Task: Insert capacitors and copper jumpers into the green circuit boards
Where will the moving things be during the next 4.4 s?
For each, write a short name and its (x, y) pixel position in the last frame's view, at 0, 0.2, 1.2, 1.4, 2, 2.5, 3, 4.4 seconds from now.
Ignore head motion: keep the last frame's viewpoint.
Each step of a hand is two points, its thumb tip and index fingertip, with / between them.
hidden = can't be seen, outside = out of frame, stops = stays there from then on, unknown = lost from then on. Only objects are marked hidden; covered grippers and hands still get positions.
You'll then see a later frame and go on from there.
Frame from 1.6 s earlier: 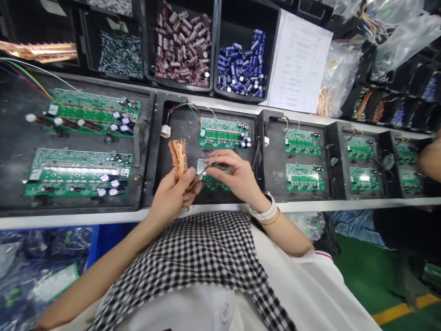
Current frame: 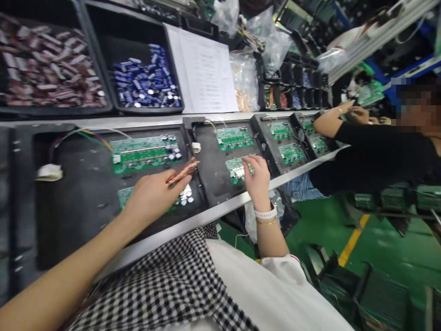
black tray with two green circuit boards: (226, 158) (227, 159) (236, 158) (232, 162) (122, 191) (111, 193) (104, 188) (104, 188)
bundle of copper jumper strips: hidden (201, 159) (214, 155) (193, 156) (5, 211) (8, 214) (33, 189) (51, 161)
copper jumper strip: hidden hidden hidden hidden hidden hidden (76, 197) (88, 155)
right hand: (243, 165)/(238, 160) (272, 162)/(268, 157) (275, 159)/(272, 159) (278, 161)/(274, 160) (203, 189)/(199, 186) (184, 189)/(181, 177) (91, 180)/(97, 181) (124, 147)/(98, 137)

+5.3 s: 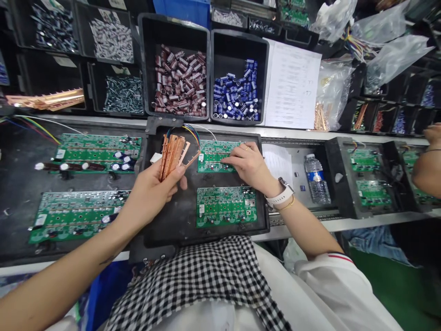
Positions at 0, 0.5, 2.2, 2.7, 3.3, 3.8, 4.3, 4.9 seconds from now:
bundle of copper jumper strips: (173, 159) (188, 197) hidden hidden hidden hidden hidden hidden
copper jumper strip: (192, 160) (210, 200) (212, 265) (224, 213) (224, 212) stops
few small dark capacitors: hidden hidden hidden hidden (224, 120) (240, 155) (234, 156) (228, 153)
left hand: (188, 168)/(186, 166) (207, 194)/(206, 198) unknown
right hand: (234, 159)/(222, 163) (220, 206)/(206, 205) (230, 257)/(217, 257) (238, 219)/(225, 214) (234, 221)/(221, 215) (249, 160)/(244, 151) (258, 145)/(253, 145) (255, 149)/(252, 149)

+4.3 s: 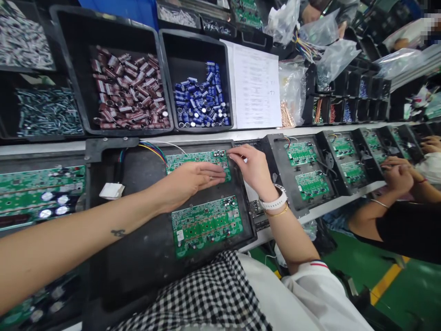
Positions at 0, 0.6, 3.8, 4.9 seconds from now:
left hand: (216, 181)/(225, 172) (223, 173)/(214, 178) (207, 158)/(200, 170) (220, 170)/(220, 171)
right hand: (231, 154)/(226, 154) (230, 159)/(226, 159) (238, 205)/(233, 203) (233, 153)/(225, 151)

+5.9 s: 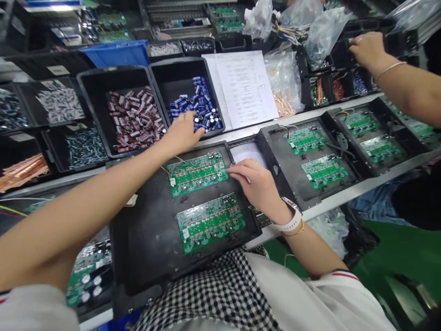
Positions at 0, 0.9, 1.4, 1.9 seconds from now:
left hand: (206, 133)/(198, 119) (198, 97)/(186, 98) unknown
right hand: (233, 174)/(226, 174) (239, 195)/(235, 198) (239, 196)/(236, 199) (242, 207)/(245, 198)

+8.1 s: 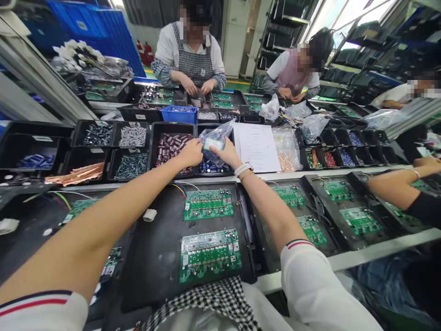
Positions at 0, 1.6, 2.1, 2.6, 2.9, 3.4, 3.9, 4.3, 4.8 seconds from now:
clear plastic capacitor bag: (216, 141) (388, 207) (360, 261) (339, 303) (339, 303) hidden hidden hidden hidden
handful of blue capacitors: hidden hidden hidden (217, 147) (227, 180) (197, 229) (216, 238) (217, 233) (217, 238)
blue capacitor: hidden hidden hidden hidden hidden hidden hidden (223, 219) (227, 210)
left hand: (207, 154)/(206, 148) (232, 155)/(229, 147) unknown

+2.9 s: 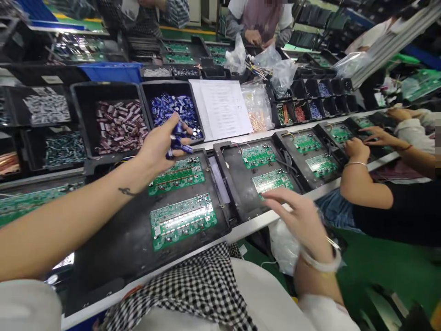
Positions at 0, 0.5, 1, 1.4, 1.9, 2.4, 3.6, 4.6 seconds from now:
handful of blue capacitors: (179, 144) (152, 202) (178, 206) (180, 201) (180, 205) (181, 207) (180, 209) (172, 227)
blue capacitor: hidden hidden hidden (186, 187) (193, 178) stops
left hand: (177, 115)/(185, 127) (157, 175)/(165, 175) (182, 189)/(185, 190) (184, 182)/(185, 187) (185, 193)/(190, 195) (189, 191)/(191, 193) (188, 191)/(188, 195) (184, 210)/(184, 214)
right hand: (265, 205)/(262, 202) (195, 173)/(189, 172) (194, 169)/(193, 169) (189, 173)/(185, 170) (196, 178)/(193, 176) (191, 180)/(195, 178) (200, 171)/(196, 172) (202, 177)/(204, 177)

